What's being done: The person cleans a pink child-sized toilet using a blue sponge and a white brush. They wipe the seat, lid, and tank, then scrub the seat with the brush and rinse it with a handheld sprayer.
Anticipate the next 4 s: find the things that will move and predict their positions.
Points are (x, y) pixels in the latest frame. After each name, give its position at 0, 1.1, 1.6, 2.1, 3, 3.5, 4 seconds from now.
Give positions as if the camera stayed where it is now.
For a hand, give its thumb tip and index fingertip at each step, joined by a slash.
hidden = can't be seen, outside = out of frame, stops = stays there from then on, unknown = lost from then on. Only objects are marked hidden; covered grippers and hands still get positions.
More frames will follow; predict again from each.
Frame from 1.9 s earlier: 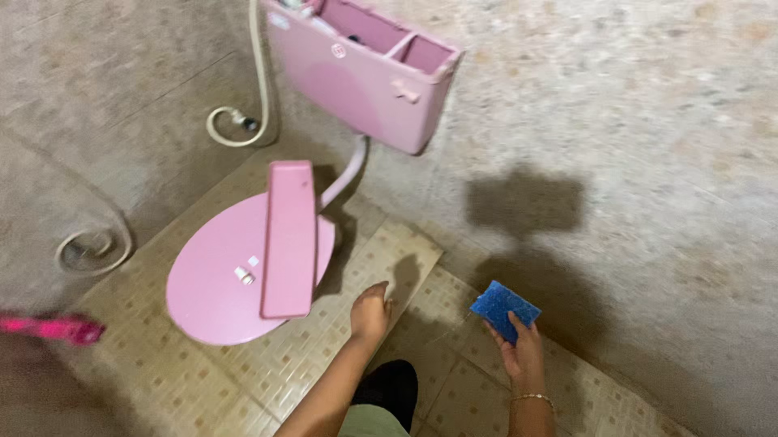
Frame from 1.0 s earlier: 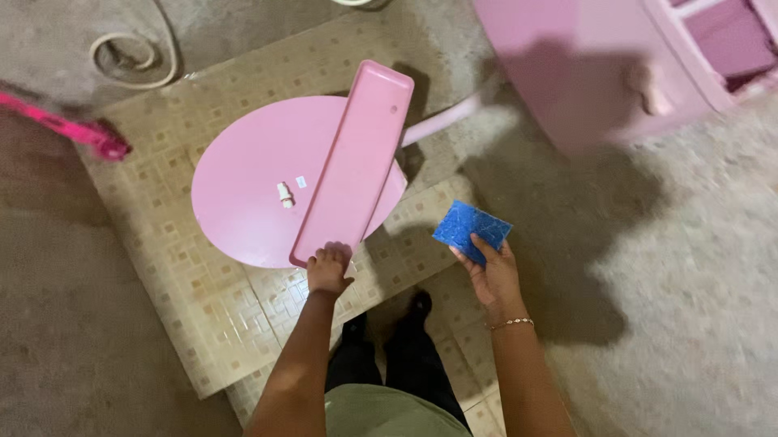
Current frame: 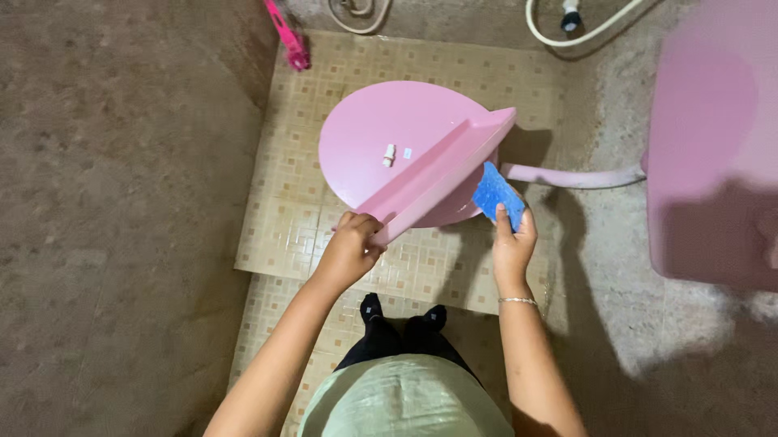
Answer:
blue scouring sponge: (498, 197) (410, 204) (431, 181) (439, 168) (443, 167) (442, 161) (432, 149)
pink toilet tank lid: (432, 176) (450, 141) (452, 146) (452, 142) (450, 149) (446, 142) (440, 121)
left hand: (381, 250)/(383, 230) (391, 242)/(391, 231) (381, 246)/(383, 237) (365, 220)/(378, 206) (377, 217)/(384, 198) (375, 203)/(378, 190) (356, 189)/(355, 165)
right hand: (501, 205)/(506, 189) (414, 222)/(398, 207) (443, 197)/(417, 186) (440, 188)/(423, 169) (444, 180)/(434, 158) (438, 166)/(428, 141) (441, 144)/(412, 129)

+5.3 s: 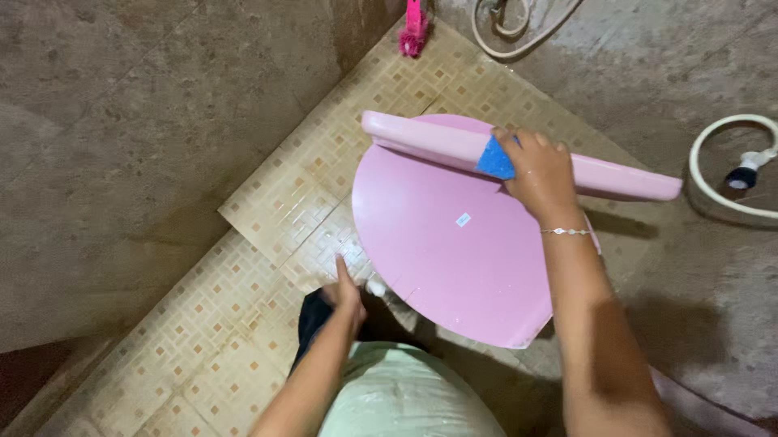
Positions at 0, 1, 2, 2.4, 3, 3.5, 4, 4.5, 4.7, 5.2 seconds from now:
blue scouring sponge: (501, 157) (514, 163) (505, 217) (504, 201) (492, 185) (517, 203) (575, 202) (558, 203) (538, 192) (592, 205)
pink toilet tank lid: (520, 161) (526, 160) (521, 208) (524, 199) (525, 189) (507, 194) (504, 183) (496, 189) (500, 189) (508, 191)
small white plastic fitting: (373, 288) (357, 159) (435, 139) (411, 159) hidden hidden hidden hidden hidden hidden
left hand: (349, 250)/(357, 249) (364, 167)/(350, 142) (427, 144)/(448, 106) (391, 125)/(402, 110) (446, 191)/(458, 151) (440, 193)/(457, 159) (444, 192)/(464, 152) (465, 203)/(478, 161) (463, 202)/(479, 163) (470, 205)/(480, 163)
right hand: (507, 174)/(496, 130) (514, 183)/(522, 135) (517, 233)/(500, 192) (519, 212)/(500, 175) (483, 206)/(482, 174) (491, 221)/(508, 187) (536, 217)/(561, 190) (543, 220)/(544, 194) (521, 204)/(523, 187) (564, 223)/(570, 199)

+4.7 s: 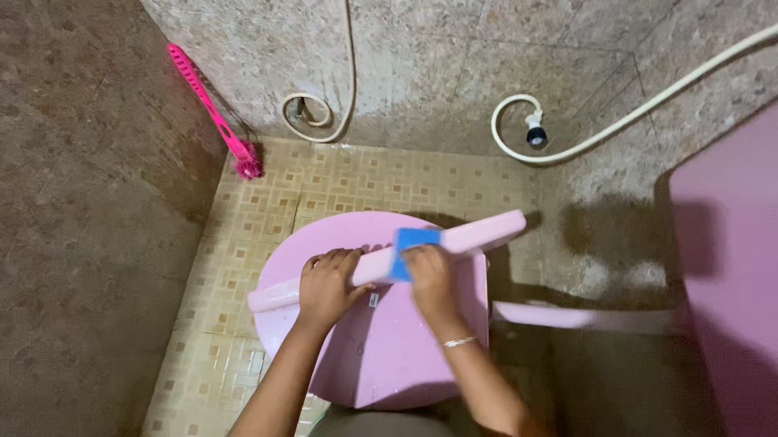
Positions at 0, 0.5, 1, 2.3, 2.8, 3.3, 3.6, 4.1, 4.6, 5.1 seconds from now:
blue scouring sponge: (416, 252) (463, 235) (428, 248) (412, 263) (406, 274) (401, 276) (441, 248) (427, 257) (408, 274) (399, 268)
right hand: (410, 269)/(402, 256) (453, 261)/(444, 240) (424, 271)/(417, 250) (420, 283)/(407, 260) (423, 288)/(408, 266) (421, 297)/(401, 273) (433, 271)/(424, 245) (430, 288)/(421, 255) (407, 295)/(398, 265) (386, 294)/(382, 259)

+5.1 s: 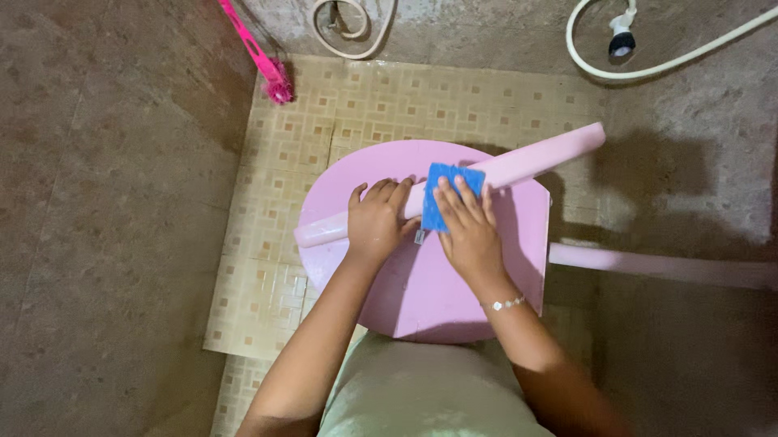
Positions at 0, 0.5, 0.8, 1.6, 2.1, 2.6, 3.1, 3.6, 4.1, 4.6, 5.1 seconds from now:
blue scouring sponge: (453, 197) (463, 184) (485, 193) (492, 180) (458, 194) (461, 193) (432, 192) (416, 206) (417, 205) (448, 185) (483, 175)
left hand: (418, 224)/(410, 179) (423, 222)/(410, 178) (424, 220)/(411, 175) (425, 221)/(412, 177) (423, 221)/(411, 176) (424, 220)/(410, 174) (382, 230)/(369, 195) (382, 232)/(376, 195) (383, 230)/(374, 194) stops
right hand: (438, 225)/(435, 186) (448, 218)/(448, 181) (469, 223)/(474, 184) (467, 208)/(471, 178) (449, 218)/(449, 183) (445, 221)/(446, 187) (416, 226)/(415, 187) (414, 234)/(404, 199) (422, 228)/(411, 196) (440, 214)/(441, 180) (474, 202)/(478, 167)

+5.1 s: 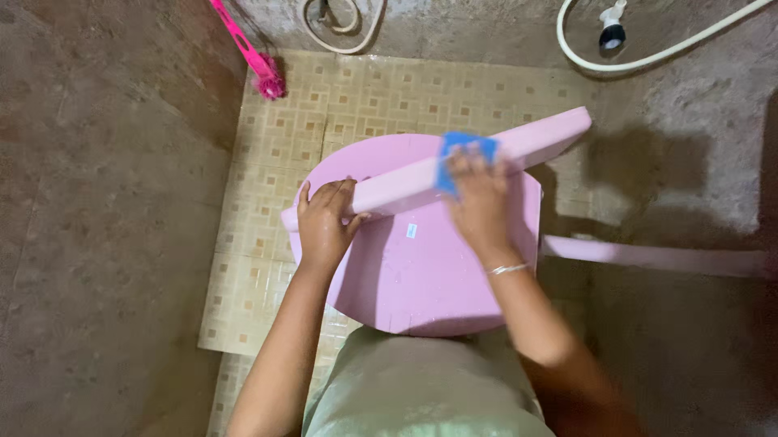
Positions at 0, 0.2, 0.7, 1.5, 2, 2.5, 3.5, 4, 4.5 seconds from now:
blue scouring sponge: (466, 163) (492, 155) (494, 152) (475, 158) (508, 148) (502, 160) (474, 162) (437, 194) (396, 195)
pink toilet tank lid: (438, 175) (442, 175) (438, 173) (434, 175) (436, 175) (430, 181) (425, 183) stops
right hand: (458, 190)/(461, 155) (473, 184)/(473, 153) (474, 186)/(476, 150) (453, 190)/(458, 148) (475, 179)/(485, 138) (471, 190)/(475, 151) (455, 194)/(454, 154) (430, 224)/(421, 186) (384, 219)/(380, 184)

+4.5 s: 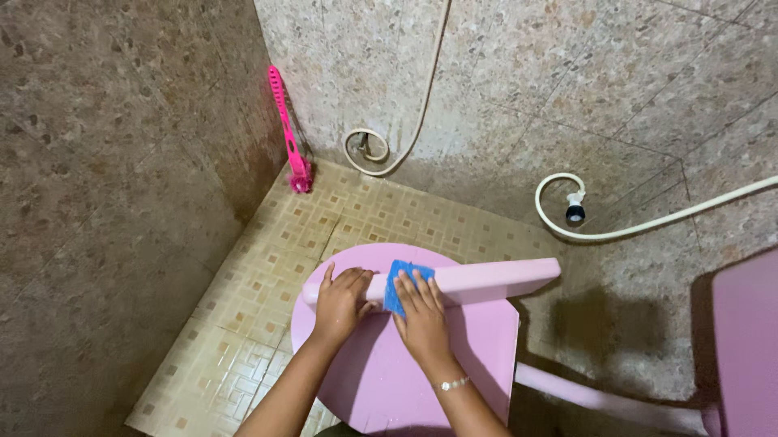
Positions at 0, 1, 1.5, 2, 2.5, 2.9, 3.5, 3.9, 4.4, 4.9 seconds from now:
blue scouring sponge: (408, 286) (409, 278) (422, 280) (428, 279) (439, 274) (444, 280) (461, 274) (466, 278) (474, 273) (494, 269)
left hand: (373, 305)/(374, 270) (375, 304)/(375, 270) (375, 304)/(374, 268) (375, 304)/(373, 267) (374, 304)/(372, 269) (375, 303)/(371, 268) (374, 304)/(370, 267) (373, 304)/(370, 269) (415, 303)/(410, 266) (417, 299)/(413, 268)
right hand: (393, 306)/(397, 275) (393, 303)/(402, 270) (403, 299)/(414, 269) (412, 300)/(422, 268) (421, 292)/(433, 263) (426, 300)/(438, 268) (438, 294)/(450, 265) (444, 296)/(454, 270) (452, 287)/(465, 260) (469, 284)/(481, 261)

